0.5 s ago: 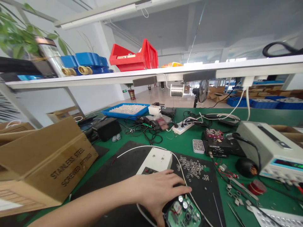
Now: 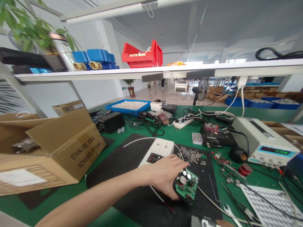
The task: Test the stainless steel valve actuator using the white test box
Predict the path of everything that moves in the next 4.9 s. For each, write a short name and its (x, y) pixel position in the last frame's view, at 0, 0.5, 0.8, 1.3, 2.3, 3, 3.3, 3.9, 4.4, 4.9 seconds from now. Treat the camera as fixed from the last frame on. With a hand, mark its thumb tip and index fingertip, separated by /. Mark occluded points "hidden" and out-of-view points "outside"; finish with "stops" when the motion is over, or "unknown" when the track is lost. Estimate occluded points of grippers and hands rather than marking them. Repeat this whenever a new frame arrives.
stainless steel ball valve: hidden outside outside (216, 219) (212, 213) (207, 209) (207, 210) (206, 209) (206, 213) (208, 213)
black actuator with green circuit board: (186, 185) (185, 175) stops
left hand: (180, 203)/(192, 165) (181, 195)/(186, 157) outside/(211, 202) outside/(221, 208) outside/(213, 199) outside/(212, 198) outside/(212, 198) outside/(212, 198) outside/(213, 200) outside/(214, 202)

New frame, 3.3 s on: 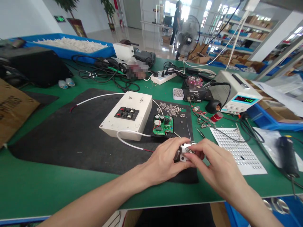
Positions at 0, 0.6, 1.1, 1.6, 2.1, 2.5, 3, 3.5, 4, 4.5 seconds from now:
left hand: (194, 165)/(190, 142) (193, 162)/(191, 142) (196, 168)/(191, 143) (197, 170)/(192, 145) (197, 168)/(192, 144) (192, 158)/(192, 145) (190, 156)/(192, 153) (193, 155)/(194, 158) (193, 160)/(187, 162) (192, 159)/(186, 163)
right hand: (191, 154)/(191, 153) (190, 152)/(191, 154) (189, 153)/(188, 152) (192, 150)/(195, 151) (193, 150)/(193, 151) (186, 161)/(195, 139) (185, 161)/(189, 146) stops

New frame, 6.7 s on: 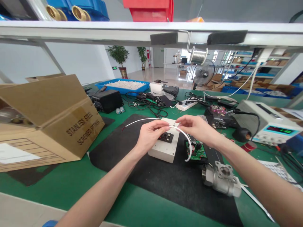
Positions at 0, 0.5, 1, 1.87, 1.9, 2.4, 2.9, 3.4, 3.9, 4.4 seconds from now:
white actuator cable with red and black leads: (187, 137) (187, 134) (189, 134) (184, 139) (184, 139) (181, 142) (183, 142) (183, 141) (179, 143) (172, 148)
left hand: (171, 127)/(169, 125) (161, 127)/(162, 125) (164, 130)/(163, 127) (162, 135)/(164, 137) (162, 135)/(164, 137) (161, 135)/(163, 138) (162, 135)/(164, 137) (160, 135)/(162, 135) (160, 133)/(157, 140) (159, 134)/(160, 137)
right hand: (175, 127)/(175, 124) (169, 126)/(169, 124) (165, 129)/(166, 130) (171, 128)/(170, 129) (171, 129)/(170, 129) (169, 130)/(168, 130) (169, 130)/(168, 130) (169, 130)/(168, 130) (168, 129)/(167, 130) (167, 128)/(165, 128)

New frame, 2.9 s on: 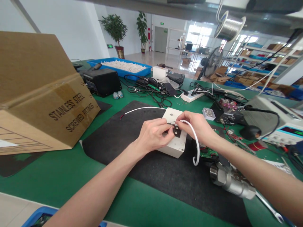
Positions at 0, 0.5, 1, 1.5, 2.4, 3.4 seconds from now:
black actuator with green circuit board: (207, 153) (207, 153) (207, 153) (207, 153) (207, 153) (212, 144)
white actuator cable with red and black leads: (196, 138) (197, 138) (192, 139) (183, 144) (162, 147) (185, 167)
left hand: (171, 128)/(172, 130) (169, 128)/(170, 128) (168, 126)/(165, 133) (167, 127)/(168, 130) (175, 114)/(174, 114) (217, 160)/(215, 130)
right hand: (179, 122)/(177, 123) (179, 122)/(177, 123) (178, 121)/(176, 122) (177, 120)/(174, 121) (229, 188)/(243, 168) (231, 191)/(247, 172)

